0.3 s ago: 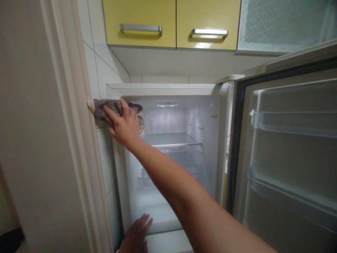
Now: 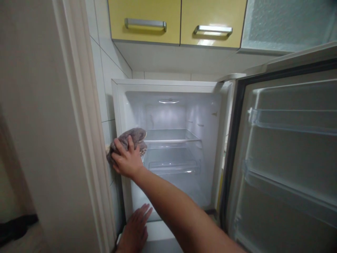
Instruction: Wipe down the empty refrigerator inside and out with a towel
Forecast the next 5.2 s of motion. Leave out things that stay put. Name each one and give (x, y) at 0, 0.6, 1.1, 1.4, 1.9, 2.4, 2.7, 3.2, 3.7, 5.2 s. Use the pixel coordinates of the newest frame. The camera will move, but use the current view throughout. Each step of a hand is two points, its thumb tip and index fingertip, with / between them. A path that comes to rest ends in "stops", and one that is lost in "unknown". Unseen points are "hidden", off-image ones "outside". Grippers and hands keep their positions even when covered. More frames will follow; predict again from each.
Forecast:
gray-brown patterned towel: (128, 144) (134, 79) (166, 75) (123, 83) (130, 190) (158, 228) (168, 226) (169, 240) (156, 237) (128, 89)
left hand: (140, 227)/(152, 210) (130, 182)/(117, 173) (131, 186)/(118, 178) (135, 203)/(122, 195) (129, 218)/(125, 207) (156, 225)/(151, 211) (156, 215)/(145, 200) (155, 226)/(152, 220) (162, 205)/(151, 201) (142, 97)/(123, 87)
right hand: (113, 163)/(113, 156) (124, 78)/(130, 75) (151, 77)/(160, 75) (108, 88)/(110, 99) (117, 216)/(119, 207) (167, 202)/(159, 193) (195, 198)/(180, 199) (194, 210)/(184, 207) (180, 213)/(169, 224) (177, 214)/(173, 204)

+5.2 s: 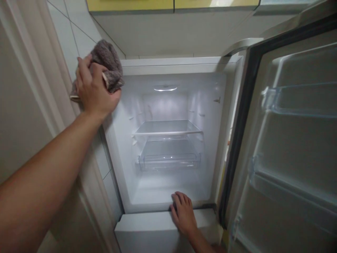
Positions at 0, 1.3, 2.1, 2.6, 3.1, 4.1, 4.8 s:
gray-brown patterned towel: (101, 69) (97, 65) (105, 98) (117, 160) (126, 205) (183, 190) (188, 180)
left hand: (119, 79)/(97, 68) (108, 58)/(91, 65) (118, 110)/(89, 95) unknown
right hand: (174, 205)/(170, 195) (177, 205)/(171, 195) (176, 206)/(171, 195) (175, 206)/(171, 195) (175, 207)/(172, 199) (187, 224)/(185, 220) (183, 213)/(182, 211)

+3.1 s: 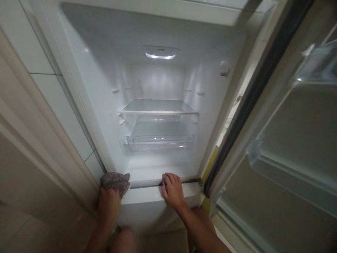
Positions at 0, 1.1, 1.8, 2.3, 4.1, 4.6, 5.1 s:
gray-brown patterned towel: (116, 183) (173, 168) (178, 159) (181, 154) hidden (146, 175) (146, 181)
left hand: (116, 187)/(115, 193) (177, 167)/(179, 162) unknown
right hand: (165, 183)/(162, 176) (175, 196)/(174, 193) (172, 187)/(172, 186) (170, 191)/(171, 188) stops

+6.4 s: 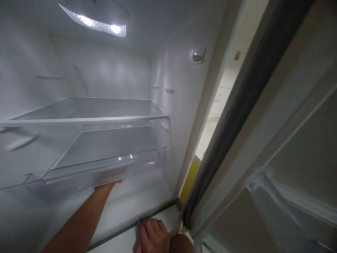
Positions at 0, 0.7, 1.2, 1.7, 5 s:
gray-brown patterned towel: hidden hidden (160, 182) (139, 203) hidden
right hand: (138, 236)/(137, 225) (132, 228)/(136, 226) (133, 230)/(135, 217) (136, 227)/(135, 221) (127, 208)/(129, 194)

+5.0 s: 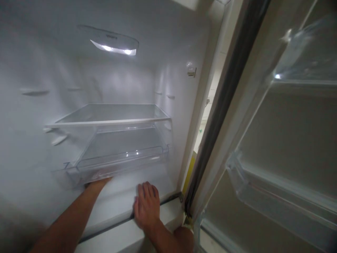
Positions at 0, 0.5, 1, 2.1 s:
gray-brown patterned towel: hidden hidden (126, 177) outside
clear plastic drawer: (120, 156) (120, 156) (120, 156) (105, 197)
right hand: (136, 198)/(138, 185) (134, 198)/(137, 186) (136, 200)/(137, 191) outside/(123, 223)

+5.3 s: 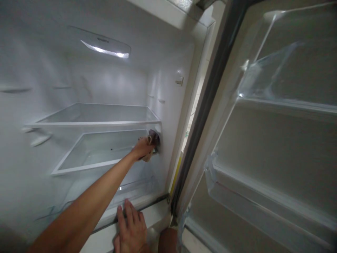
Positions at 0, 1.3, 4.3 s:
gray-brown patterned towel: (151, 144) (74, 150) hidden
left hand: (157, 145)/(154, 147) (96, 152)/(98, 151) unknown

